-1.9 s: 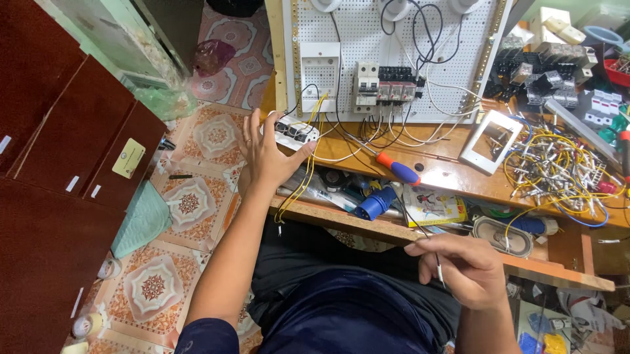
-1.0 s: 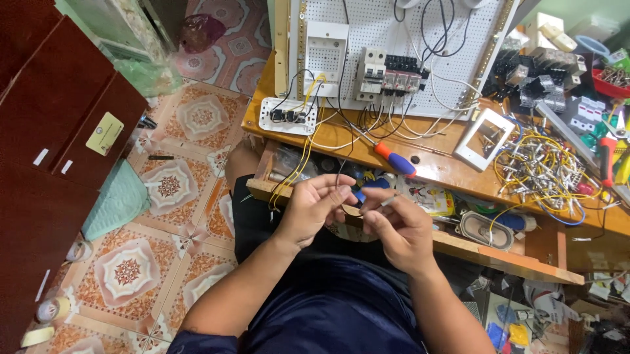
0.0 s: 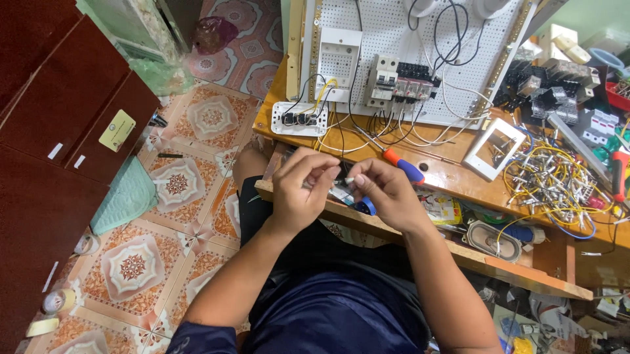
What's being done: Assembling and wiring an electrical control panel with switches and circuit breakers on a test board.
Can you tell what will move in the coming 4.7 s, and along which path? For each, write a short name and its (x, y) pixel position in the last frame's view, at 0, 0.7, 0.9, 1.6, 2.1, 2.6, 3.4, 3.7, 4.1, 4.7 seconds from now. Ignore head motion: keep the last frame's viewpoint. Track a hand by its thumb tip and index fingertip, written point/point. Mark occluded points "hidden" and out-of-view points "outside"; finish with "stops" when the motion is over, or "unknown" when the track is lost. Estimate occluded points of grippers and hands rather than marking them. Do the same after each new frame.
white three-switch plate: (299, 119) (299, 119) (299, 119) (299, 119) (299, 119) (299, 119) (299, 119) (299, 119) (300, 128) (282, 92)
long black wire: (343, 157) (344, 164) (346, 161) (352, 163) (357, 160) (357, 162) (351, 172) (351, 170) (350, 169) (337, 182)
white wire: (348, 150) (352, 151) (352, 151) (344, 153) (338, 152) (333, 151) (341, 151) stops
left hand: (334, 165)/(337, 163) (333, 166)/(340, 170) (348, 186)/(347, 172) (313, 149)/(319, 158) (300, 150)/(309, 154) (268, 150)/(277, 153) (300, 163)/(299, 153) (283, 140)/(267, 122) (293, 147)/(287, 111) (280, 96)/(256, 64)
right hand: (355, 177)/(348, 177) (346, 190)/(344, 180) (349, 183)/(346, 175) (343, 173)/(344, 165) (342, 180)/(357, 132) (343, 163)/(344, 158) (371, 158)/(358, 165) (362, 163)/(356, 164) (359, 165)/(354, 164) (339, 183)/(338, 182)

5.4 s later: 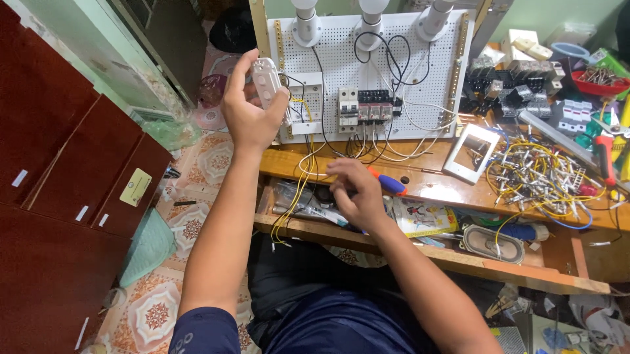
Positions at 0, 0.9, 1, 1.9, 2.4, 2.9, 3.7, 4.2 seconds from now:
white three-switch plate: (270, 90) (263, 102) (259, 102) (289, 150) (299, 107) (303, 105) stops
long black wire: (325, 177) (304, 189) (302, 190) (306, 192) (303, 195) (310, 192) (309, 183) (309, 178)
left hand: (282, 92)/(257, 54) (274, 103)/(247, 68) (272, 101)/(244, 69) (289, 165)/(282, 131) (294, 110)/(290, 85) (300, 100)/(302, 83) (304, 138)/(302, 86) (303, 137)/(303, 85)
right hand: (339, 186)/(327, 175) (288, 204)/(291, 167) (284, 203)/(286, 165) (283, 224)/(283, 226) (285, 239)/(288, 239) (289, 236)/(288, 233) (291, 235)/(289, 232) (298, 224)/(305, 188)

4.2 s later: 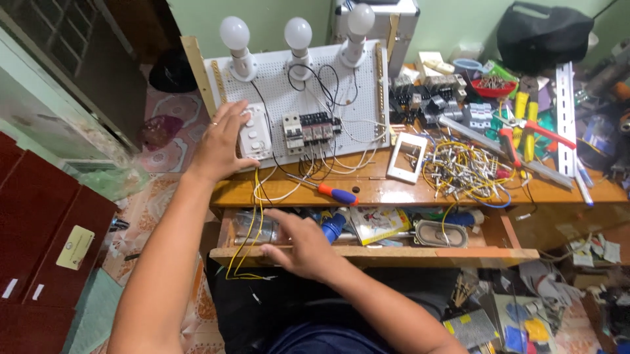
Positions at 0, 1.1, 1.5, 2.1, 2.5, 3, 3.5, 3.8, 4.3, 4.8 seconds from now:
small metal screw: hidden hidden hidden hidden (364, 191) (327, 183) (251, 117) (243, 114) (240, 116) hidden
left hand: (256, 165)/(248, 117) (257, 167)/(248, 119) (259, 167)/(249, 119) (256, 167)/(250, 119) (255, 168)/(250, 119) (253, 168)/(249, 121) (255, 170)/(241, 116) (256, 169)/(240, 121) (256, 167)/(240, 120) (259, 167)/(234, 101)
right hand: (262, 250)/(264, 213) (366, 185)/(358, 178) (372, 186)/(362, 179) (366, 192)/(368, 188) (377, 188)/(369, 188) (339, 189)/(330, 187) (257, 114)/(254, 109) (249, 112)/(248, 111) (244, 118)/(249, 119) (241, 115)/(248, 114)

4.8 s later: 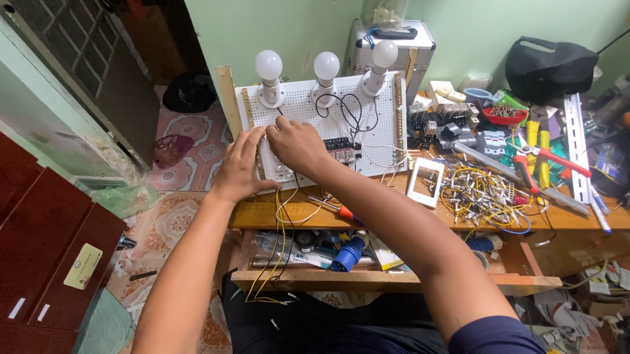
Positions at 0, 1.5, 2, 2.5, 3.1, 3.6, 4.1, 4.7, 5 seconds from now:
small metal screw: hidden hidden hidden hidden hidden hidden hidden (365, 186) (310, 186)
left hand: (285, 188)/(265, 124) (283, 186)/(259, 120) (283, 187)/(260, 120) (282, 185)/(260, 120) (284, 185)/(269, 125) (283, 185)/(276, 131) stops
right hand: (270, 137)/(276, 136) (270, 140)/(280, 138) (272, 137)/(280, 137) (272, 141)/(282, 140) (366, 130)/(381, 134) (397, 191)/(395, 182) (391, 196)/(391, 191) (372, 194)/(365, 190) (315, 191)/(308, 187)

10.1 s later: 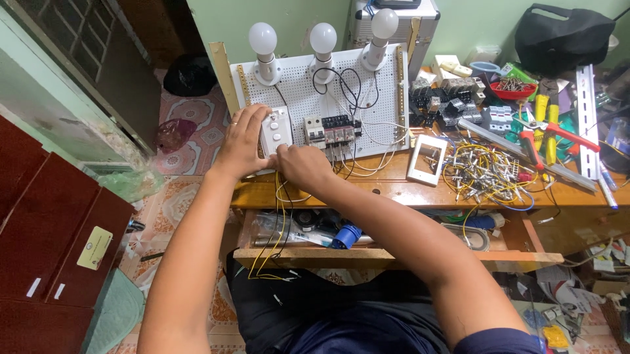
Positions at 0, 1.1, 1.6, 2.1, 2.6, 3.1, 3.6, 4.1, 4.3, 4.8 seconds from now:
orange and blue screwdriver: hidden (351, 193) (351, 193) (351, 193) (351, 192) (342, 169) (320, 171) (316, 173) (317, 172) (295, 180)
left hand: (278, 161)/(270, 110) (280, 169)/(269, 110) (286, 169)/(274, 110) (287, 165)/(275, 105) (282, 167)/(273, 109) (295, 154)/(279, 130) (286, 154)/(284, 152) (286, 154)/(286, 153) (286, 153)/(288, 153) (282, 152)/(286, 148)

